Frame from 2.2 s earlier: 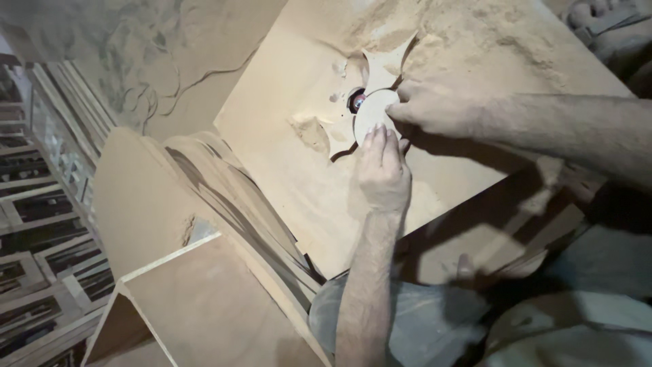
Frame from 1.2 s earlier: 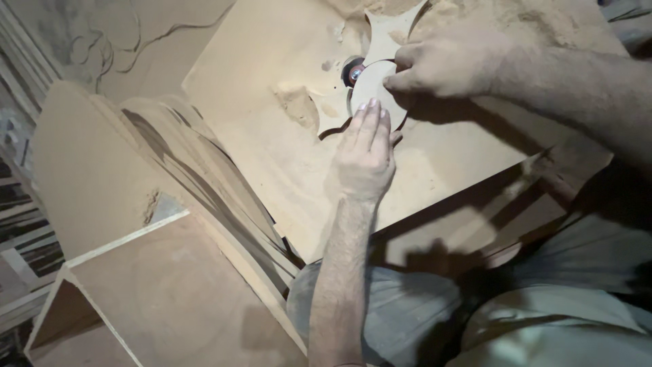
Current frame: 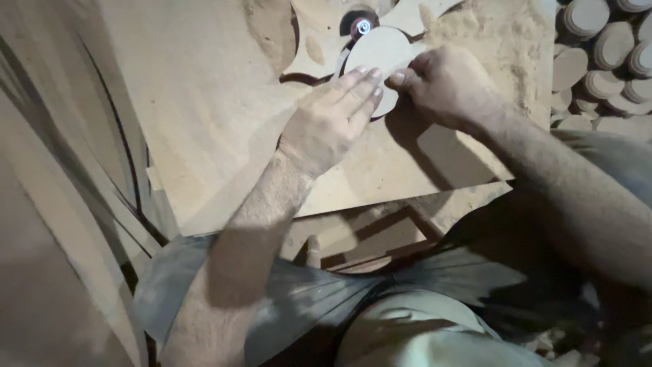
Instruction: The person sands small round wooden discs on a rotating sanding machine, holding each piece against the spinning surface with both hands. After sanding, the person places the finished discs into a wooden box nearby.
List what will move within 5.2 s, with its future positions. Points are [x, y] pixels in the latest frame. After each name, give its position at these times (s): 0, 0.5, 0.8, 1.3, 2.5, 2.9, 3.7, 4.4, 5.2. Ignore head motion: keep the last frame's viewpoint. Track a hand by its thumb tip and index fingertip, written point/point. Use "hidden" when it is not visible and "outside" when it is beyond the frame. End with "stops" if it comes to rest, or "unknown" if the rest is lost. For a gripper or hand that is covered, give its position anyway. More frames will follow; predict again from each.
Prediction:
oval wooden disc: [378, 69] [380, 69] [382, 69] [380, 67] [379, 62] [367, 62] [368, 65] [365, 66] [355, 72]
left hand: [365, 107]/[377, 88] [371, 119]/[383, 88] [377, 119]/[389, 87] [374, 108]/[392, 83] [381, 95]/[392, 78] [377, 99]/[387, 74] [361, 105]/[373, 84] [370, 117]/[374, 90] [328, 99]/[344, 83]
right hand: [392, 75]/[404, 83] [399, 62]/[412, 65] [401, 58]/[414, 66] [400, 101]/[411, 65] [407, 100]/[402, 68] [404, 73]/[393, 62] [410, 92]/[390, 60] [404, 93]/[402, 70] [357, 93]/[368, 112]

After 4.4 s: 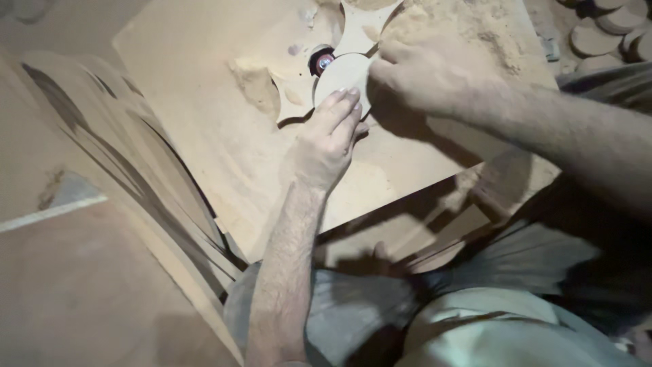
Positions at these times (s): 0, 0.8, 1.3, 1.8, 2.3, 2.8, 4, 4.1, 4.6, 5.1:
oval wooden disc: [345, 88] [342, 95] [340, 102] [346, 93] [347, 91] [349, 87] [327, 131] [329, 137] [343, 132] [358, 136]
left hand: [366, 127]/[359, 105] [324, 125]/[330, 109] [345, 138]/[341, 117] [336, 129]/[347, 109] [342, 130]/[353, 106] [364, 117]/[361, 95] [296, 148]/[286, 117] [294, 150]/[288, 119] [303, 141]/[303, 115] [315, 152]/[312, 123]
right hand: [388, 96]/[381, 77] [351, 110]/[371, 120] [351, 100]/[371, 102] [345, 148]/[362, 100] [361, 131]/[356, 79] [385, 102]/[365, 84] [377, 122]/[358, 122] [372, 125]/[358, 130] [355, 108]/[349, 120] [367, 104]/[358, 129]

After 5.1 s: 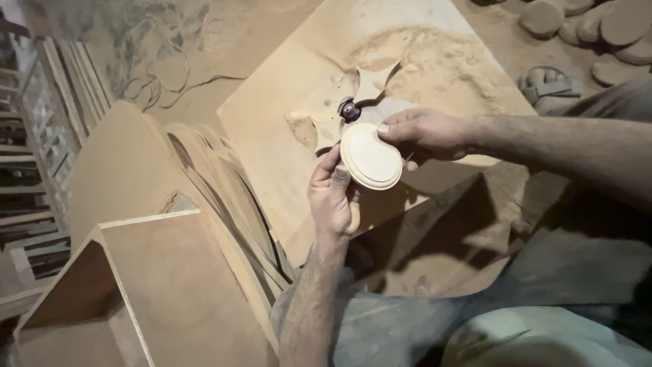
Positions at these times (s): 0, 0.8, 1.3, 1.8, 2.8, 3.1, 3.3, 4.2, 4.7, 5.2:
oval wooden disc: hidden hidden hidden outside [391, 141] [396, 138] [395, 136] [386, 125] stops
left hand: [340, 170]/[340, 151] outside [215, 353]/[193, 333] outside [396, 174]/[377, 154] [395, 168]/[386, 153] [388, 162]/[385, 147] [379, 150]/[378, 136] stops

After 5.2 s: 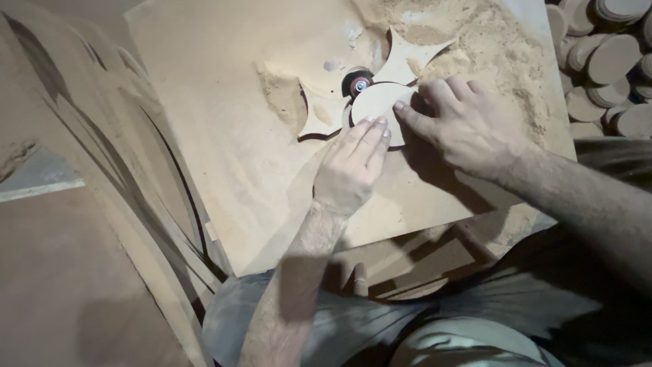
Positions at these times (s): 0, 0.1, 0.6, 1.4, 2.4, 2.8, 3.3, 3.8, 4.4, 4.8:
oval wooden disc: [389, 114] [389, 114] [388, 112] [381, 112] [385, 110] [384, 112] [377, 114] [376, 116] stops
left hand: [378, 152]/[385, 130] [379, 151]/[385, 129] [381, 147]/[385, 129] [379, 148]/[382, 129] [376, 146]/[380, 130] [371, 148]/[379, 129] [365, 152]/[374, 135] [356, 151]/[361, 135] [365, 154]/[363, 138] [370, 152]/[367, 141]
right hand: [441, 129]/[399, 104] [442, 133]/[399, 103] [428, 129]/[396, 109] [416, 123]/[389, 113] [428, 142]/[418, 126] [391, 136]/[387, 165] [388, 128]/[394, 156] [387, 126]/[399, 162] [387, 123]/[402, 159] [386, 122]/[408, 149]

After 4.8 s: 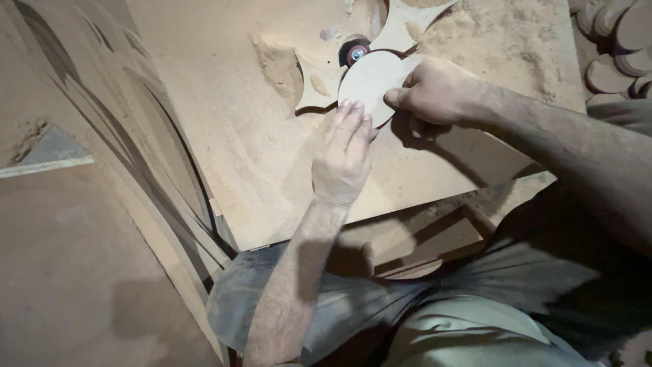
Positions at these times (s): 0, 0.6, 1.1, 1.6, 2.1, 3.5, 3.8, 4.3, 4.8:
oval wooden disc: [372, 90] [370, 92] [369, 90] [374, 91] [387, 84] [386, 88] [387, 88] stops
left hand: [370, 126]/[366, 114] [357, 133]/[362, 117] [357, 127]/[363, 114] [378, 129]/[379, 118] [378, 125]/[386, 108] [381, 125]/[391, 106] [384, 123]/[391, 105] [387, 122]/[394, 102] [384, 122]/[395, 100]
right hand: [387, 95]/[410, 122] [379, 95]/[396, 111] [376, 94]/[393, 109] [387, 84]/[408, 93] [406, 89]/[430, 100] [395, 137]/[400, 103] [403, 128]/[402, 98] [427, 107]/[404, 76] [423, 104]/[397, 75]

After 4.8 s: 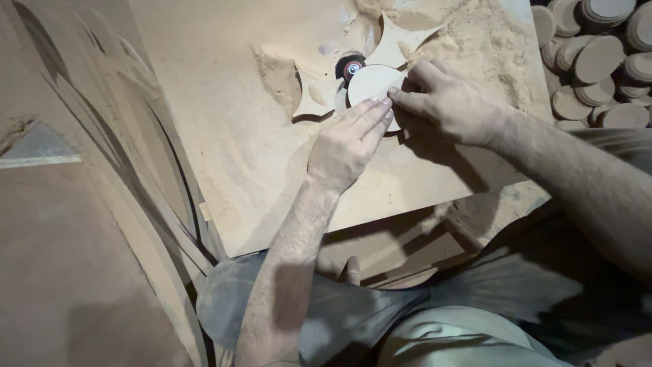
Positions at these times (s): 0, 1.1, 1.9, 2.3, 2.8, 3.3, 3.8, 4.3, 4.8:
oval wooden disc: [381, 98] [373, 96] [376, 98] [371, 98] [367, 100] [363, 100] [363, 98] [364, 98] [378, 96]
left hand: [376, 132]/[386, 113] [383, 123]/[383, 106] [383, 130]/[383, 108] [362, 126]/[372, 111] [357, 126]/[360, 110] [361, 131]/[358, 112] [368, 127]/[360, 114] [367, 126]/[362, 112] [359, 128]/[365, 110]
right hand: [411, 119]/[388, 91] [409, 106]/[386, 96] [406, 119]/[386, 97] [391, 121]/[389, 110] [392, 129]/[385, 104] [389, 123]/[379, 98] [391, 115]/[367, 85] [400, 112]/[401, 98] [384, 111]/[386, 143]

